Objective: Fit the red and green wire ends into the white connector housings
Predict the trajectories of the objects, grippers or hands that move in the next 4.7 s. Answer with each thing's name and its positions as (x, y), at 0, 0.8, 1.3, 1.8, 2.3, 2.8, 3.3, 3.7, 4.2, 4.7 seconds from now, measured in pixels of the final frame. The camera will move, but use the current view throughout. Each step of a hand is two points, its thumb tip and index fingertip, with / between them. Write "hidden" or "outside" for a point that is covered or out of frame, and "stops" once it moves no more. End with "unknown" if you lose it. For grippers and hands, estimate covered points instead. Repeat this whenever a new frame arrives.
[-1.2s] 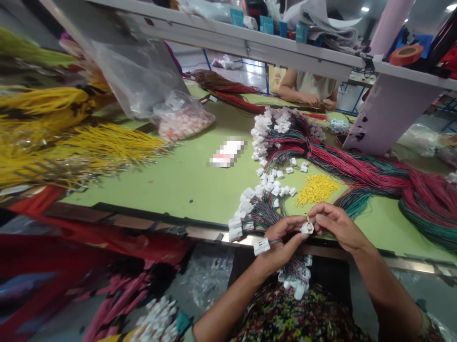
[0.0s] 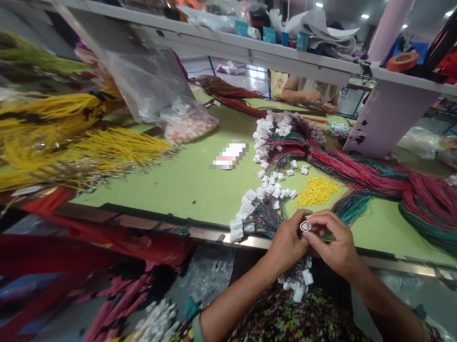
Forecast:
white wired connector housing: (305, 226) (304, 223) (298, 220) (297, 220) (299, 222) (303, 228) stops
left hand: (310, 234)/(316, 221) (304, 229)/(305, 216) (299, 226)/(299, 217) (299, 227)/(298, 219) (300, 229)/(300, 220) (302, 231)/(305, 224) (304, 232)/(308, 226) stops
right hand: (307, 231)/(304, 228) (314, 211)/(311, 214) (316, 213)/(311, 216) (312, 215)/(313, 219) (308, 215)/(307, 218) (312, 229)/(303, 228) (308, 228)/(305, 227) (306, 229)/(308, 225) (309, 226)/(306, 229) (310, 226)/(308, 229)

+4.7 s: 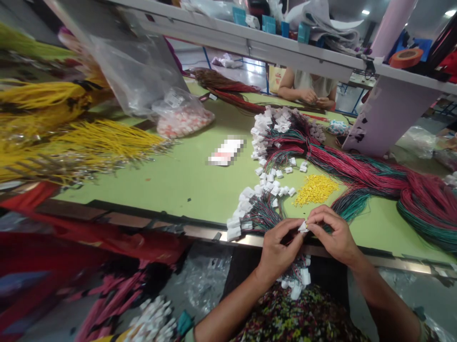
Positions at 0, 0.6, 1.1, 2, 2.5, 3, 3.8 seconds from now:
white wired connector housing: (303, 227) (309, 227) (312, 277) hidden hidden hidden hidden
left hand: (303, 231)/(308, 224) (303, 237)/(305, 223) (255, 248)/(256, 235) (264, 240)/(264, 224) (262, 233)/(259, 217) (253, 223)/(265, 218) (273, 215)/(269, 208)
right hand: (309, 224)/(307, 227) (310, 231)/(308, 225) (307, 265)/(307, 260) (279, 219)/(274, 214) (276, 216)/(277, 205) (278, 214)/(278, 211) (276, 216)/(281, 200)

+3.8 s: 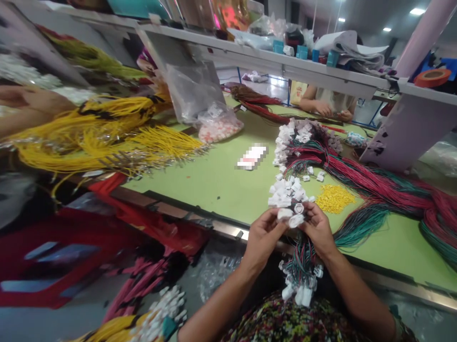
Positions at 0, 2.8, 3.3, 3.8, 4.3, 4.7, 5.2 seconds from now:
red and green wire bundle with white connectors: (294, 215) (319, 236) (312, 233) (304, 229) (302, 228) stops
white wired connector housing: hidden hidden (316, 221) (317, 230) (325, 227) (321, 227) (312, 218)
left hand: (291, 220)/(288, 213) (328, 230)/(327, 225) unknown
right hand: (293, 221)/(299, 206) (317, 246)/(318, 208) (319, 236)/(309, 231) (314, 234)/(312, 225) (325, 232)/(323, 217) (325, 233)/(320, 224) (334, 231)/(332, 235)

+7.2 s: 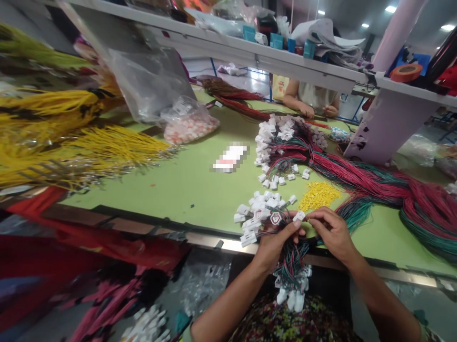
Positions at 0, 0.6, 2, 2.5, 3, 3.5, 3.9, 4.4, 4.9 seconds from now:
white wired connector housing: (299, 217) (299, 218) (299, 217) (298, 217) (288, 214) (287, 215) (289, 214) (293, 215) (293, 215)
left hand: (302, 220)/(300, 216) (301, 219)/(302, 218) (302, 220)/(302, 219) (301, 219)/(300, 218) (291, 217)/(286, 213) (290, 217)/(285, 214) (292, 215)/(291, 214) (296, 217)/(294, 215) (296, 217)/(293, 215)
right hand: (311, 220)/(306, 219) (312, 222)/(305, 221) (310, 222)/(305, 223) (308, 220)/(308, 222) (312, 220)/(308, 222) (300, 215)/(295, 216) (304, 215)/(301, 217) (303, 217)/(303, 219) (303, 222)/(297, 220)

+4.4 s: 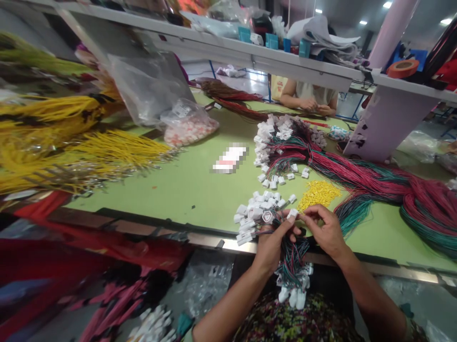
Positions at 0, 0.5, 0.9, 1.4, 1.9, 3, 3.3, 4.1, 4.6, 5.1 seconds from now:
red and green wire bundle with white connectors: (273, 228) (274, 227) (272, 231) (269, 236) (269, 236) (270, 243) (272, 238) (273, 243) (273, 246) (268, 252)
white wired connector housing: (293, 214) (292, 214) (296, 218) (298, 224) (299, 226) (300, 227) (307, 227) hidden hidden hidden
white wired connector housing: hidden hidden hidden hidden hidden hidden hidden (302, 215) (304, 227) (305, 236)
left hand: (295, 215)/(294, 214) (295, 215)/(293, 214) (299, 222)/(297, 216) (300, 231)/(297, 219) (300, 231)/(298, 220) (301, 230)/(305, 222) (305, 232)/(304, 219) unknown
right hand: (303, 216)/(302, 217) (303, 221)/(297, 219) (308, 217)/(303, 217) (308, 226)/(300, 225) (307, 225)/(300, 225) (302, 224)/(305, 222) (310, 232)/(308, 226) (307, 222)/(302, 212) (309, 231)/(303, 224) (313, 225)/(307, 228)

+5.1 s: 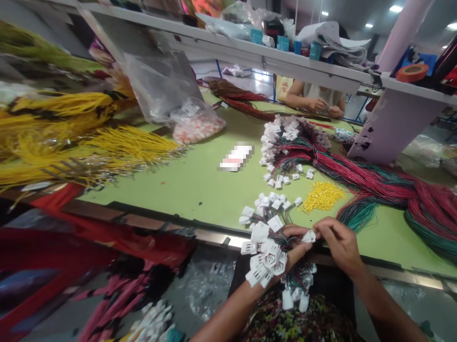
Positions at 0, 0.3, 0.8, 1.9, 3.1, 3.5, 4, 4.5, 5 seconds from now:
red and green wire bundle with white connectors: (273, 251) (273, 250) (271, 246) (270, 244) (274, 257) (274, 261) (275, 263) (272, 242) (283, 248)
white wired connector housing: (309, 237) (307, 233) (304, 229) (303, 227) (308, 233) (309, 235) (310, 235) (327, 258) (314, 296)
left hand: (308, 243)/(308, 234) (307, 236)/(307, 230) (305, 233)/(304, 227) (304, 231)/(303, 226) (304, 236)/(307, 230) (306, 238)/(309, 231) (307, 238)/(310, 233) (303, 230)/(305, 225) (321, 240)/(321, 235)
right hand: (318, 226)/(312, 228) (312, 216)/(310, 217) (313, 215)/(313, 220) (315, 221)/(311, 222) (316, 235)/(309, 236) (313, 234)/(313, 235) (311, 235)/(314, 232) (324, 264)/(318, 265) (320, 224)/(320, 228)

